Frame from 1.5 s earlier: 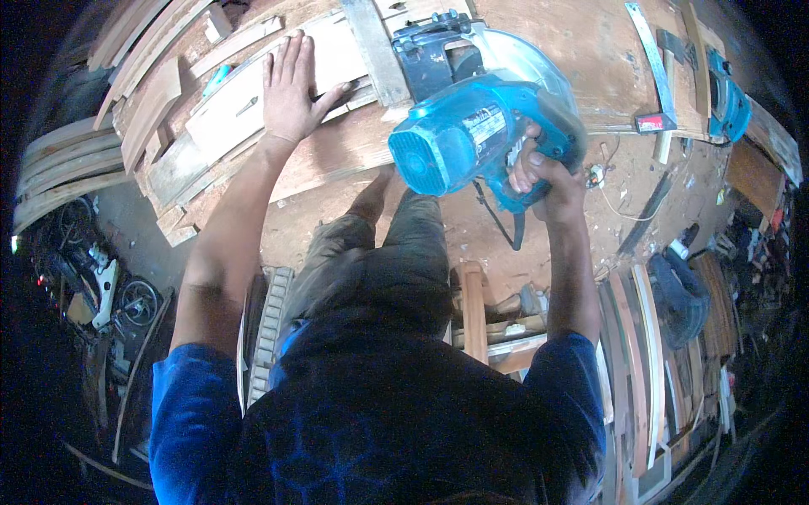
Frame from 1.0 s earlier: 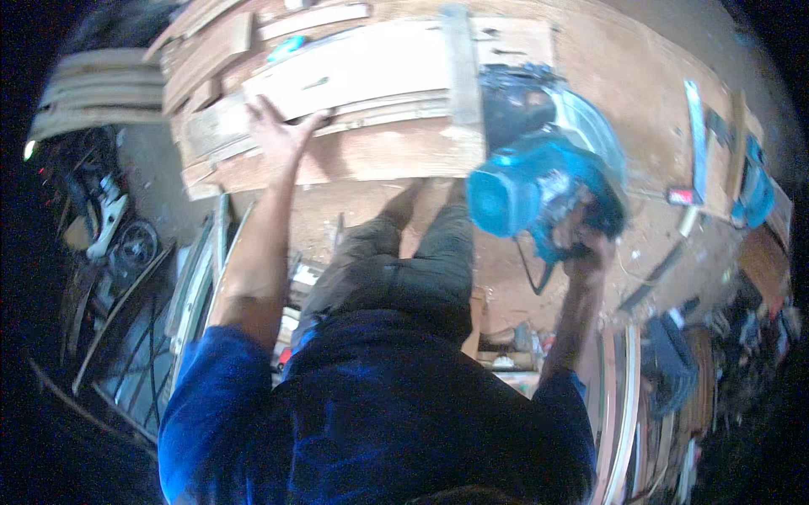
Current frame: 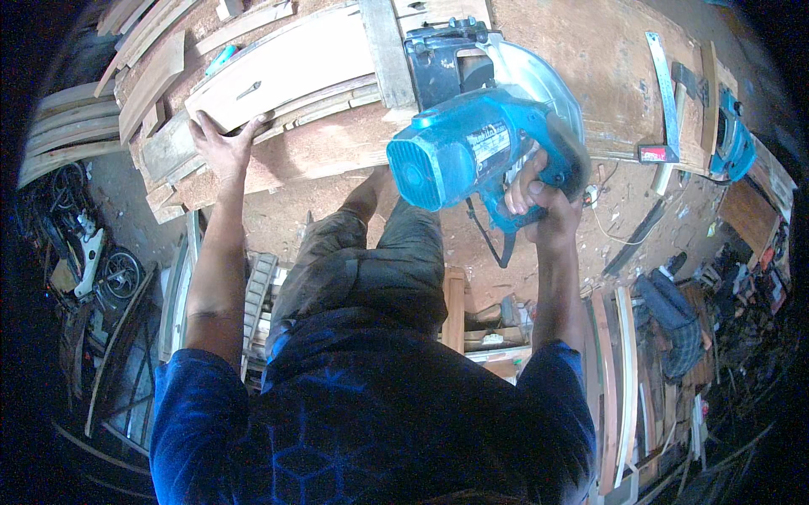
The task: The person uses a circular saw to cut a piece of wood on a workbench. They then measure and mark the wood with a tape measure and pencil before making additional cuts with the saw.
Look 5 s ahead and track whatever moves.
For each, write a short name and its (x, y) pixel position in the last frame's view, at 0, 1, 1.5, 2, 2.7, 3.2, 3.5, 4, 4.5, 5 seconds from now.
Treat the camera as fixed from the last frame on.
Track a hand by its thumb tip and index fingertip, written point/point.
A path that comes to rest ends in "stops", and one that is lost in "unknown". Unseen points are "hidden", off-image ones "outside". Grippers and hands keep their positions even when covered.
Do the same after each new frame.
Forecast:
blue circular saw: (490, 130) (488, 132) (492, 129) (491, 129) (490, 122) (492, 124) (495, 118) (498, 118) (502, 91) (516, 74)
pale board with dark knots: (303, 63) (302, 63) (299, 59) (293, 65) (286, 65) (287, 72) (289, 70) (288, 83) (286, 83) (263, 97)
left hand: (260, 119)/(198, 113) (259, 121)/(194, 113) (260, 120)/(196, 104) (368, 77)/(345, 7) (371, 81)/(346, 9) (373, 92)/(349, 17) (376, 94)/(351, 19) (382, 107)/(356, 31) (382, 108)/(353, 35) (349, 88)/(344, 41)
right hand: (534, 189)/(533, 158) (536, 193)/(534, 166) (533, 190)/(534, 158) (532, 184)/(530, 156) (531, 182)/(531, 147) (536, 179)/(536, 155) (540, 174)/(538, 149) (544, 178)/(544, 149) (556, 152)/(548, 122) (530, 131)/(527, 108)

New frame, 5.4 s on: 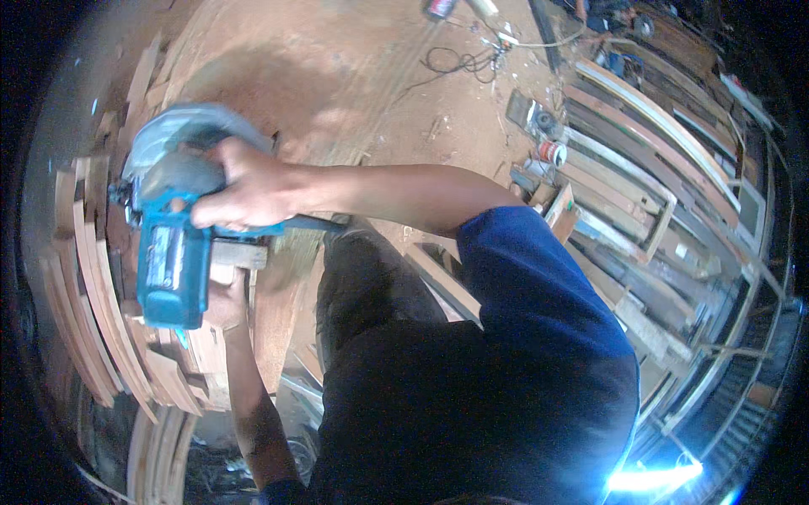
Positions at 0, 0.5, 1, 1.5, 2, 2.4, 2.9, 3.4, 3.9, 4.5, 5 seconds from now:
blue circular saw: (183, 208) (175, 169) (302, 24) stops
pale board with dark knots: (210, 331) (195, 321) (198, 296) (198, 296) (198, 296) (198, 296) (198, 296) (198, 296) (198, 304) (198, 308) (216, 422)
small wooden offcut: hidden hidden (206, 158) (194, 153) (196, 151) (334, 140) (452, 123) (225, 323) (133, 353) stops
left hand: (241, 258)/(189, 255) (217, 274)/(170, 265) (258, 349)/(248, 352) (272, 340)/(255, 341) (235, 337)/(225, 339) (225, 318)/(215, 316) (222, 336)/(217, 331) (196, 368)/(190, 332) (191, 352)/(176, 363) (229, 360)/(189, 363) (229, 461)/(209, 473)
right hand: (194, 225)/(182, 213) (154, 195)/(168, 192) (298, 98)/(292, 59) (213, 176)/(184, 173) (216, 182)/(196, 162) (363, 132)/(348, 97) (456, 117)/(453, 110) (222, 369)/(201, 336) (220, 217)/(214, 185) (237, 214)/(235, 195) (217, 360)/(183, 354)

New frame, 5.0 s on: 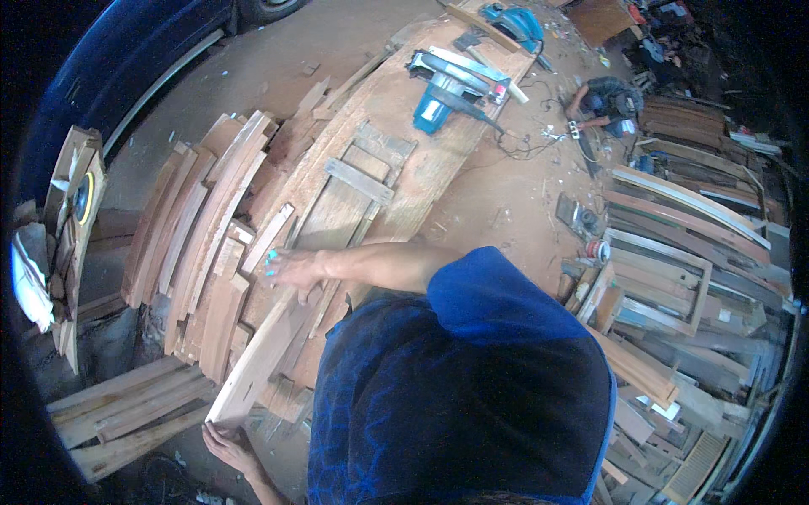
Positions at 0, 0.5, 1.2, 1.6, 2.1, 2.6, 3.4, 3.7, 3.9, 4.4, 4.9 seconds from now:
pale board with dark knots: (263, 356) (250, 294) (296, 241) (282, 250) (210, 337) (274, 377) (315, 276) (323, 245) (319, 237) (327, 233) (329, 237)
tan board with angled end: (221, 326) (221, 326) (218, 320) (238, 340) (250, 359) (288, 371) (332, 284) (339, 255) hidden hidden hidden
left hand: (236, 426)/(205, 419) (203, 364)/(203, 376) (219, 319)/(221, 317) (226, 347)/(224, 342) (244, 376)/(236, 346) (275, 336)/(261, 317) (344, 262)/(342, 251) (300, 315)/(298, 313) (291, 292)/(288, 298) (304, 291)/(299, 301) (306, 294)/(303, 303)
right hand: (302, 300)/(273, 280) (327, 277)/(324, 260) (370, 254)/(370, 243) (369, 257)/(366, 245) (279, 314)/(270, 293) (336, 355)/(277, 319) (381, 210)/(315, 209) (388, 170)/(329, 171) (389, 168)/(331, 174) (391, 168)/(337, 174) (382, 168)/(335, 167)

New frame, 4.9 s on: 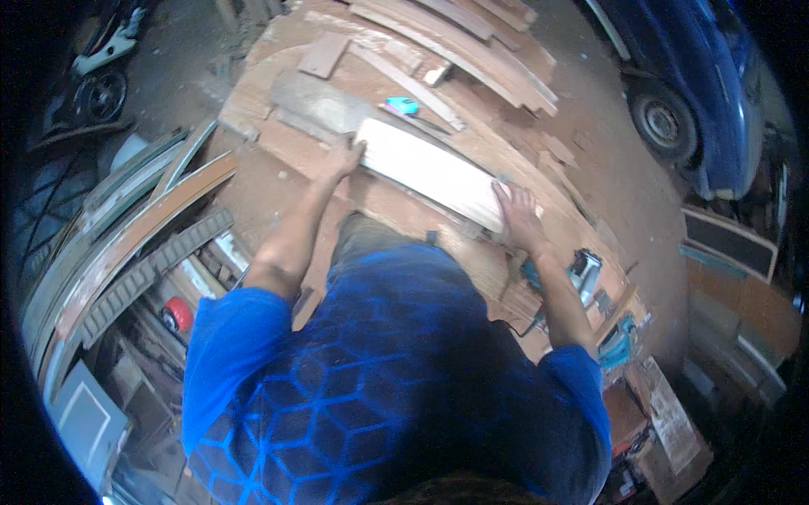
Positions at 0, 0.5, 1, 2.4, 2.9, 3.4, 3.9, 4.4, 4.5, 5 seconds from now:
pale board with dark knots: (432, 170) (446, 185) (420, 210) (293, 139) (258, 96) (266, 92) (250, 81) stops
tan board with angled end: hidden hidden (416, 226) (301, 153) (285, 120) (274, 95) (265, 71) stops
long reddish plank: (461, 44) (461, 44) (461, 44) (461, 44) (461, 44) (461, 44) (426, 28) (430, 22) (428, 25) (441, 24)
left hand: (369, 140)/(357, 135) (367, 133)/(358, 127) (297, 163)/(289, 141) (227, 203)/(243, 203) (205, 133)/(217, 143) (216, 133)/(200, 137) outside/(247, 3) unknown
right hand: (501, 229)/(506, 183) (515, 230)/(533, 219) (501, 287)/(535, 268) (334, 61)/(357, 58) (358, 64)/(362, 70) (430, 95)/(430, 104) (450, 43)/(463, 32) (459, 29)/(472, 29) (453, 35)/(467, 33) (454, 20)/(468, 20)

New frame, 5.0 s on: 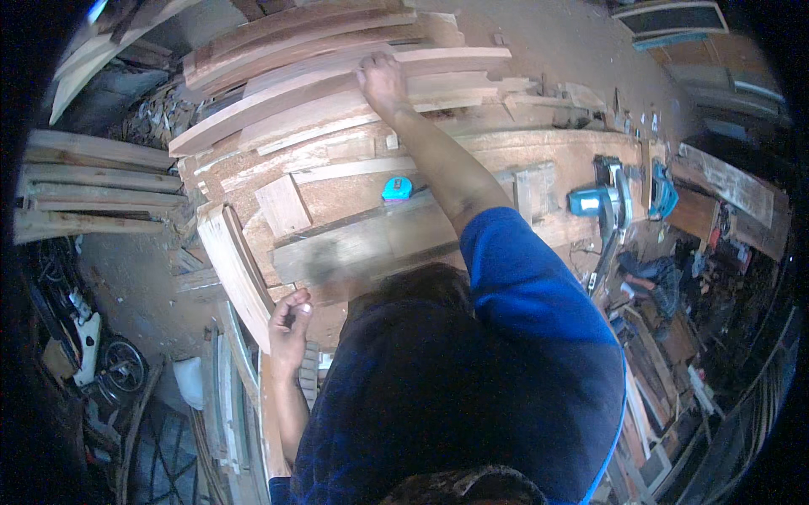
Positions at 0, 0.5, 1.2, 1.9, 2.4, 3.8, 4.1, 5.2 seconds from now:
long reddish plank: (335, 83) (331, 88) (319, 100) (300, 122) (267, 259) (363, 365) (366, 315) (428, 288)
left hand: (309, 307)/(305, 295) (302, 293)/(293, 284) (285, 304)/(278, 299) (291, 255)/(291, 244) (269, 289)/(292, 245) (413, 426)/(426, 423) (372, 412)/(343, 353) (335, 383)/(324, 349)
right hand: (353, 78)/(363, 64) (429, 102)/(413, 84) (397, 105)/(396, 74) (396, 106)/(424, 101) (437, 316)/(431, 268) (554, 253)/(539, 223) (566, 235)/(555, 221) (589, 263)/(572, 245)

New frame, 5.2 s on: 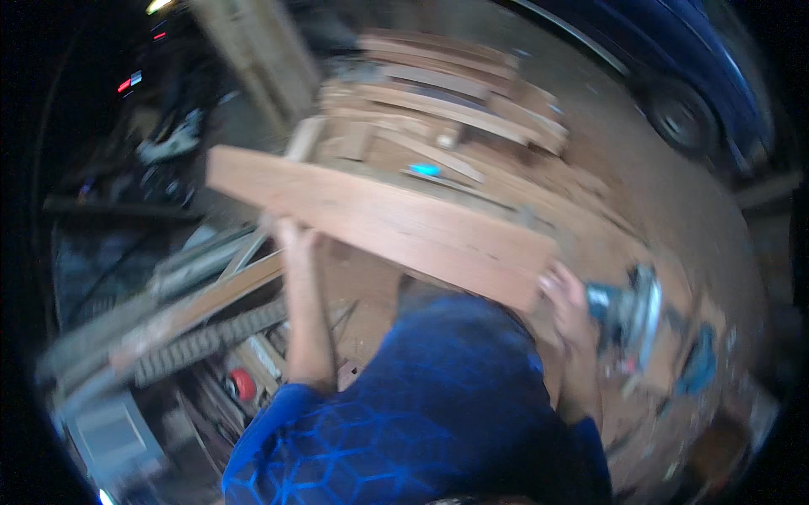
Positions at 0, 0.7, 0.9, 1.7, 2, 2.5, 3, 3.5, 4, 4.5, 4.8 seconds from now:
long reddish plank: (386, 221) (441, 240) (453, 236) (431, 238) (417, 214) (444, 213) (439, 212) (416, 206) (415, 208) (444, 216) (461, 219)
left hand: (272, 201)/(292, 188) (400, 246)/(424, 247) (403, 232)/(426, 238) (351, 226)/(381, 192) (316, 210)/(341, 175) (348, 201)/(371, 169) (367, 214)/(386, 176) (381, 212)/(397, 173) (383, 213)/(395, 170) (391, 218)/(405, 172) (396, 218)/(407, 169)
right hand: (539, 280)/(533, 262) (610, 318)/(599, 317) (612, 315)/(605, 315) (535, 292)/(538, 291) (498, 258)/(508, 251) (531, 272)/(540, 268) (537, 260)/(545, 261) (546, 259)/(550, 259) (545, 260)/(552, 262) (551, 265)/(557, 269) (554, 263)/(558, 265)

